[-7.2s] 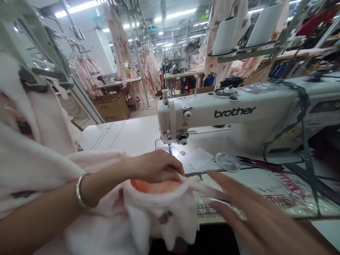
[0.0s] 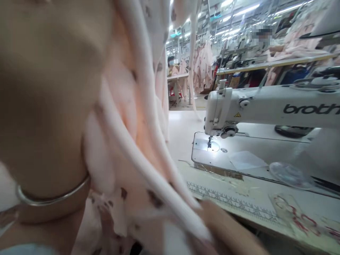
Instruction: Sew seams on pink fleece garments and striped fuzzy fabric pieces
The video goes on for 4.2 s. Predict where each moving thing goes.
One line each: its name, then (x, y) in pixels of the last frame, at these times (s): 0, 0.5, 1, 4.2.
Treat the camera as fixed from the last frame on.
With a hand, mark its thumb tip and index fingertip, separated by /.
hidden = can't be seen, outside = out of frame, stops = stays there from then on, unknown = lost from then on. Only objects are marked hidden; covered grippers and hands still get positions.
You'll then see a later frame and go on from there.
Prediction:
pink fleece garment with bear print: (135, 142) (151, 134) (169, 135) (163, 154)
right hand: (177, 220)/(167, 209) (221, 173)/(219, 174) unknown

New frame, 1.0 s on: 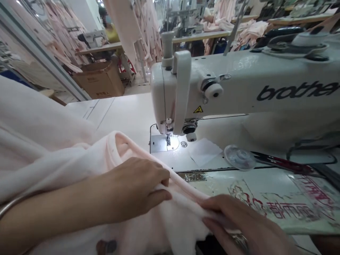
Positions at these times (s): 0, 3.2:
pink fleece garment with bear print: (96, 163) (103, 185)
left hand: (169, 191)/(163, 189) (162, 139)/(156, 143)

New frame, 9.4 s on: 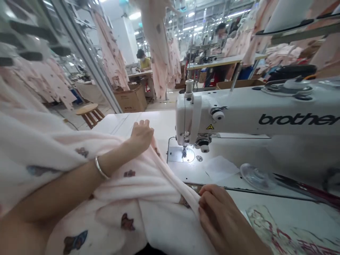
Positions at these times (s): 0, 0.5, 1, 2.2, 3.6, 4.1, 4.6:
pink fleece garment with bear print: (114, 195) (135, 152) (131, 187) (128, 165) (132, 150) (128, 150) (129, 149)
left hand: (153, 133)/(153, 138) (165, 199)/(162, 195) (157, 182)/(155, 182) (192, 195)/(190, 195) (181, 154)/(177, 157) (180, 151)/(174, 157) (180, 151)/(175, 156)

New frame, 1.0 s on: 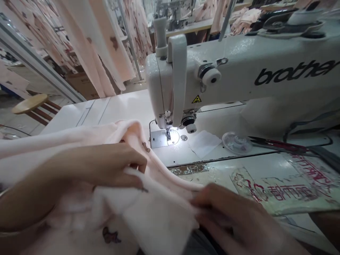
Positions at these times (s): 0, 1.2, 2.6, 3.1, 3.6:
pink fleece garment with bear print: (106, 198) (96, 172) (104, 148) (97, 148) (97, 148)
left hand: (141, 179)/(139, 179) (183, 181)/(180, 180) (165, 137)/(161, 141) (163, 134)/(158, 142) (163, 134)/(159, 141)

